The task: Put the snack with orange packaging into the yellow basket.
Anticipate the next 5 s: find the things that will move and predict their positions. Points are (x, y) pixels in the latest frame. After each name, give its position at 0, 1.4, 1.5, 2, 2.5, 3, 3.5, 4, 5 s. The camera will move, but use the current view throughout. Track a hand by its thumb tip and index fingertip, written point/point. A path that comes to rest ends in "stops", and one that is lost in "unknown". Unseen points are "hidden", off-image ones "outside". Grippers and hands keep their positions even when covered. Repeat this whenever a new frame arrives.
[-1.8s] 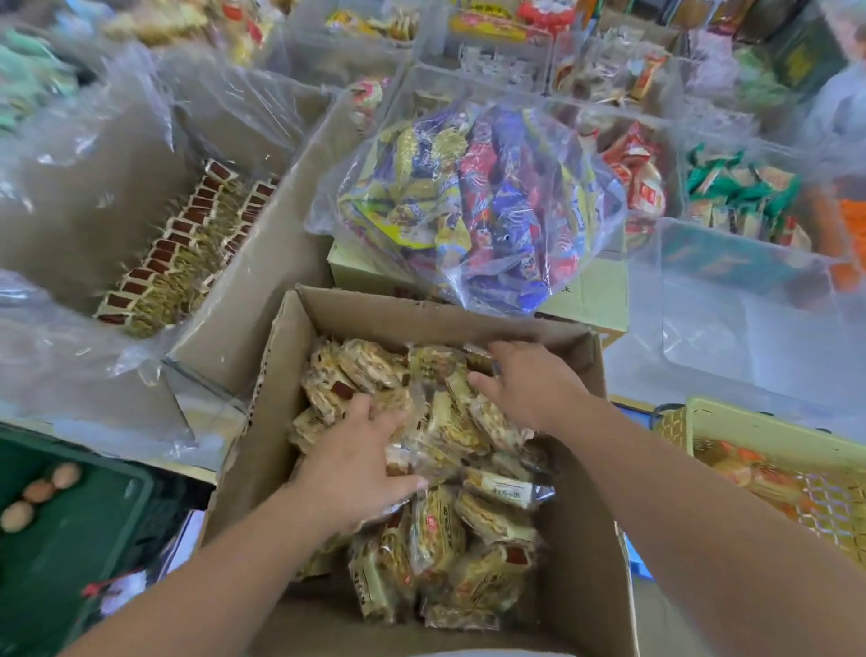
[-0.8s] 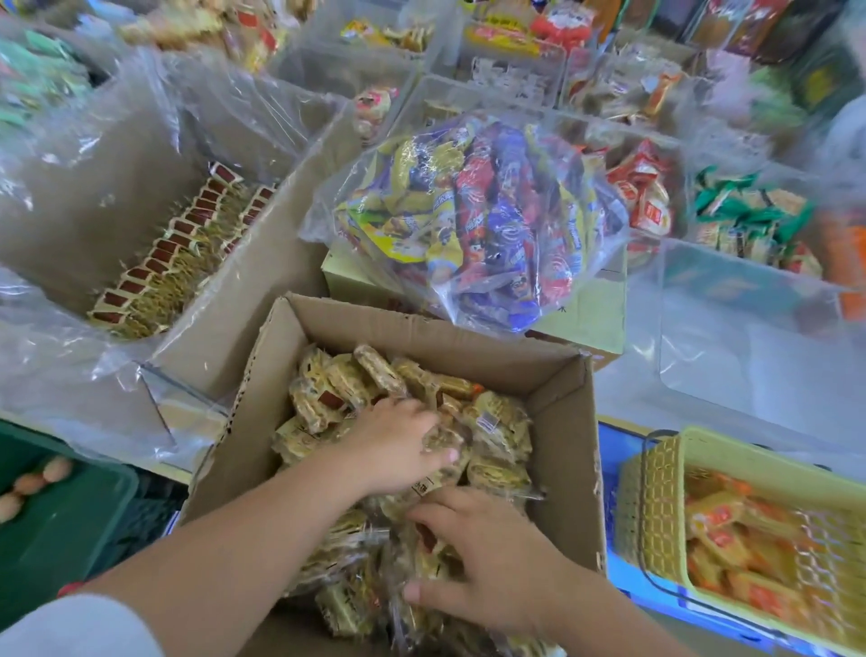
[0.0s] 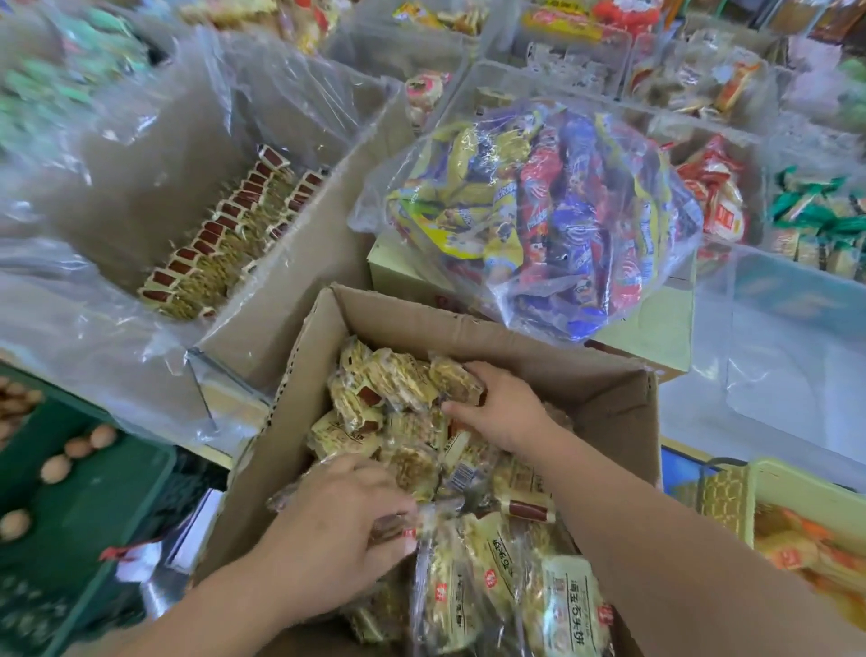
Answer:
pair of orange snack packets: hidden hidden hidden (446, 449) (430, 438) (430, 442) (436, 452) (493, 443) (563, 431)
yellow cracker packet: hidden (546, 417) (546, 417) (521, 416) (517, 424) (517, 424) (517, 424) hidden hidden
left hand: (420, 538)/(426, 502) (447, 514)/(450, 440) (457, 504)/(440, 454) (445, 531)/(413, 473) (442, 534)/(409, 475) (440, 533)/(413, 478) (439, 536)/(419, 481) (449, 524)/(448, 429) (475, 427)/(474, 379)
right hand: (443, 401)/(463, 370) (459, 462)/(454, 432) (452, 471)/(454, 423) (530, 398)/(538, 396) (463, 470)/(458, 450) (466, 475)/(416, 422) (467, 471)/(430, 456) (497, 491)/(487, 451) (562, 483)/(565, 443)

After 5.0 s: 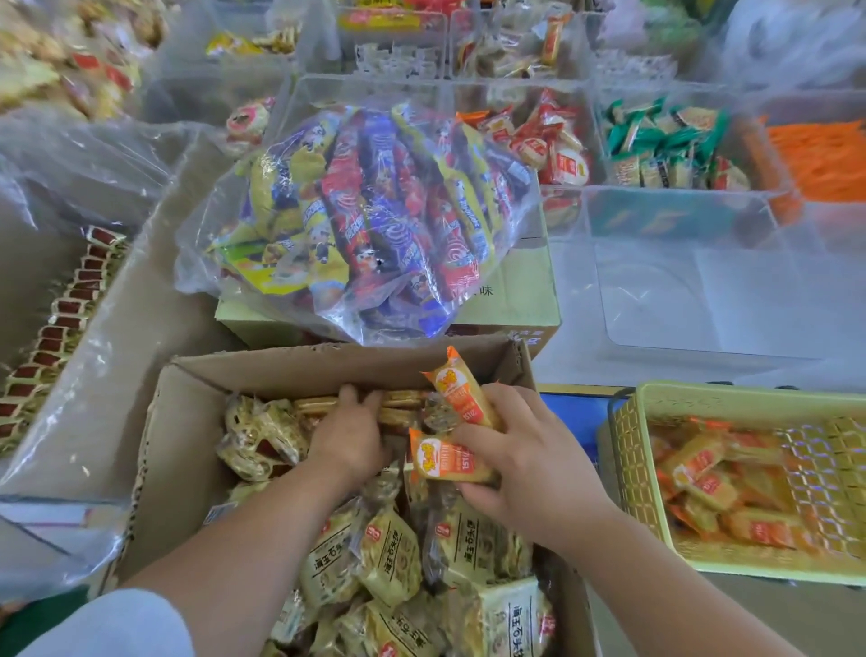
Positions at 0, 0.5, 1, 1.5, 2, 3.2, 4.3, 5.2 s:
pair of orange snack packets: (455, 427) (459, 426) (463, 415) (735, 456) (772, 473) stops
bunch of orange snack packets: (379, 408) (395, 413) (350, 416) (637, 517) (737, 496) (700, 487) stops
left hand: (395, 444)/(382, 395) (404, 442)/(387, 410) (371, 448)/(349, 409) (668, 567)/(619, 491) (758, 535)/(713, 475) (296, 510)/(234, 463) (317, 473)/(313, 442) (309, 456)/(281, 417)
right hand: (463, 480)/(457, 438) (460, 475)/(455, 435) (453, 479)/(450, 426) (747, 535)/(741, 470) (783, 521)/(743, 477) (499, 545)/(496, 503) (451, 517)/(477, 477) (360, 548)/(390, 508)

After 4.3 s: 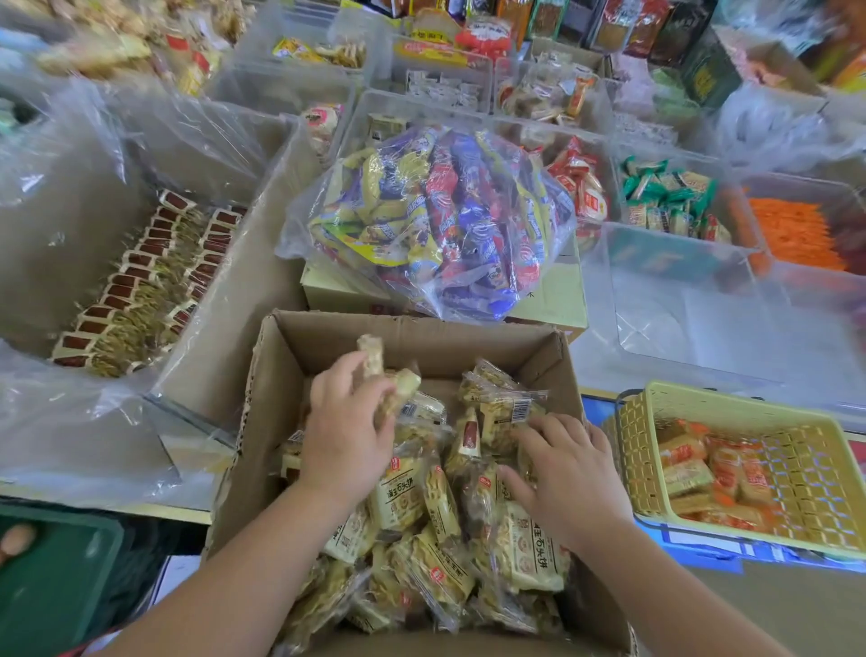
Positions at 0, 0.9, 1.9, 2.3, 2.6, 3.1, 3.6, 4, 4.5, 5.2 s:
bunch of orange snack packets: (371, 378) (371, 378) (313, 428) (319, 441) (325, 428) (375, 383) (721, 425) (728, 455) (732, 465) (732, 465)
left hand: (388, 421)/(389, 394) (364, 414)/(335, 381) (358, 510)/(325, 466) (359, 508)/(326, 462) (361, 508)/(328, 463) (377, 512)/(335, 456) (581, 523)/(538, 439) (588, 546)/(530, 477) (544, 571)/(508, 475) (378, 470)/(369, 408)
right hand: (502, 464)/(518, 439) (428, 481)/(442, 459) (311, 448)/(313, 396) (327, 463)/(308, 423) (321, 450)/(314, 411) (365, 407)/(372, 359) (697, 440)/(736, 401) (724, 468)/(741, 437) (664, 459)/(663, 412) (498, 480)/(528, 457)

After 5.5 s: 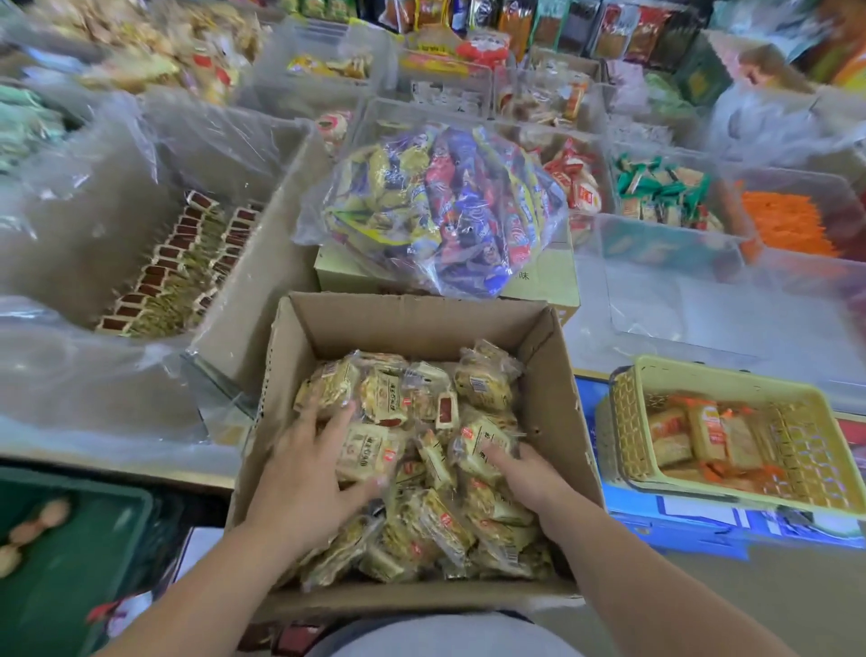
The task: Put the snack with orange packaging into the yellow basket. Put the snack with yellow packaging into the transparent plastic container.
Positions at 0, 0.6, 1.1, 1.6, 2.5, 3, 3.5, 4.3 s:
yellow cracker packet: hidden hidden hidden (469, 421) (443, 430) (600, 432) (803, 425) (772, 325)
yellow cracker packet: hidden hidden (349, 474) (346, 467) (340, 450) (537, 455) (747, 446) (729, 342)
yellow cracker packet: hidden hidden (339, 523) (328, 511) (341, 504) (561, 495) (772, 483) (750, 387)
left hand: (387, 474)/(351, 392) (360, 528)/(357, 426) (352, 479)/(349, 404) (347, 437)/(325, 390) (320, 434)/(330, 429) (541, 434)/(538, 420) (759, 417)/(730, 400) (740, 335)/(711, 327)
right hand: (480, 434)/(506, 440) (461, 424)/(489, 449) (441, 365)/(445, 383) (449, 425)/(483, 408) (446, 443)/(447, 453) (611, 465)/(622, 429) (800, 493)/(780, 403) (779, 338)/(765, 332)

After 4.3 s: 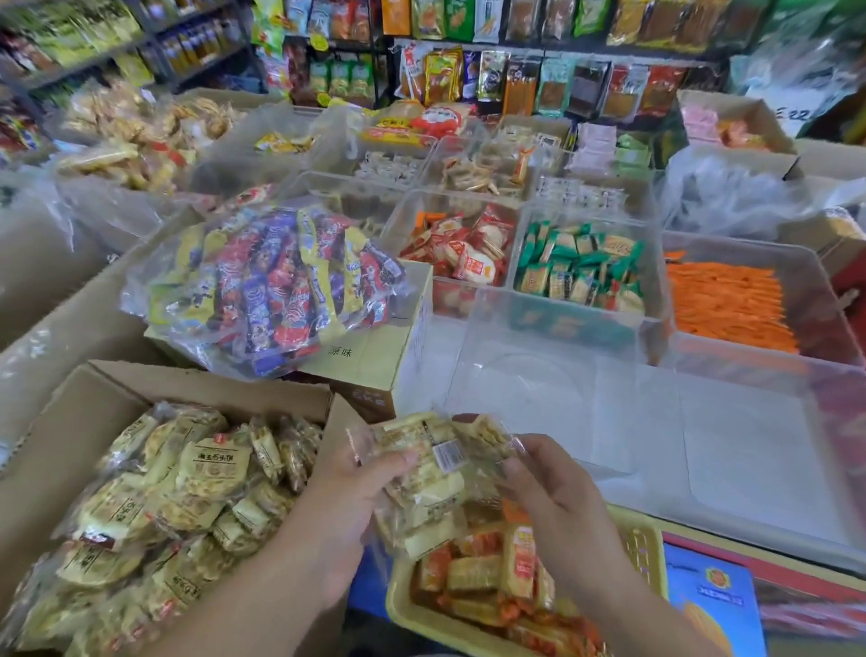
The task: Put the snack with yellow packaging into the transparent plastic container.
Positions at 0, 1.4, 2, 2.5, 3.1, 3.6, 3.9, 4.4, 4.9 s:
yellow cracker packet: (490, 447) (484, 431) stops
yellow cracker packet: (422, 463) (432, 422) (506, 383) (476, 418) (505, 377) (480, 421) (486, 415) hidden hidden
yellow cracker packet: (426, 526) (476, 436) (491, 432) (492, 458) (485, 433) (464, 432) (452, 426) (497, 370) (502, 387)
left hand: (424, 458)/(419, 441) (413, 423)/(420, 414) (448, 416)/(446, 421) (457, 427)/(456, 435) (432, 417)/(439, 437) (413, 433)/(420, 433) (407, 451)/(409, 428) (436, 400)/(452, 418) (449, 402)/(456, 408)
right hand: (509, 463)/(495, 453) (482, 392)/(472, 378) (519, 373)/(495, 387) (490, 420)/(490, 365) (516, 388)/(506, 373) (482, 424)/(475, 414) (481, 417)/(473, 383) (499, 387)/(487, 411) (518, 430)/(510, 367)

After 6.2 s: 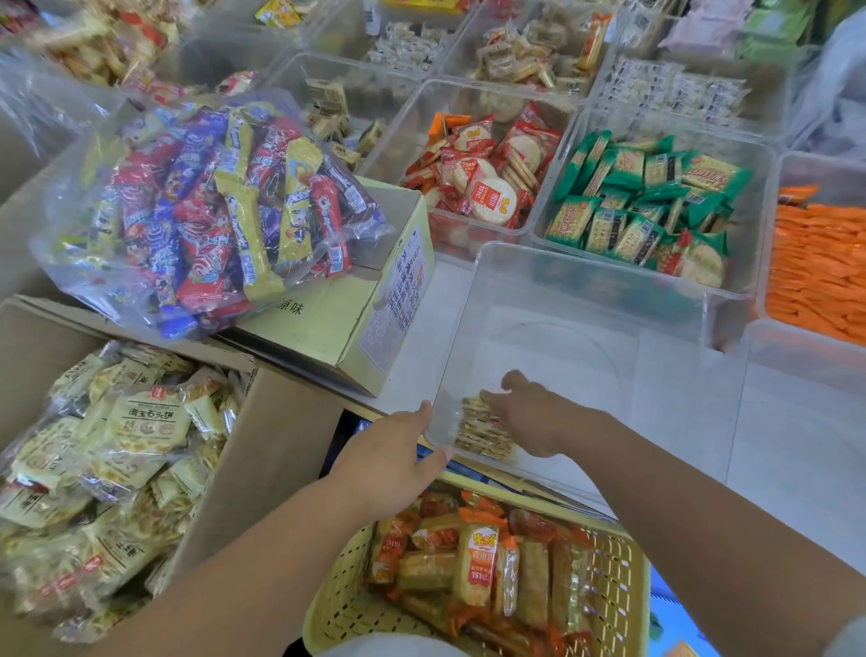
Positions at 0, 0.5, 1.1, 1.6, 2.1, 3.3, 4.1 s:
yellow cracker packet: (487, 410) (489, 408) (486, 408) (469, 415) (448, 423) stops
bunch of yellow cracker packets: hidden hidden hidden outside (50, 572) (52, 579) outside
left hand: (449, 442)/(425, 388) (450, 445)/(429, 389) (448, 444)/(428, 391) (279, 500)/(274, 446) (72, 539)/(64, 514) (112, 568)/(131, 495) outside
right hand: (521, 418)/(486, 393) (508, 413)/(500, 410) (531, 410)/(491, 407) (446, 429)/(434, 384) (57, 618)/(117, 555) (111, 600)/(165, 558) outside

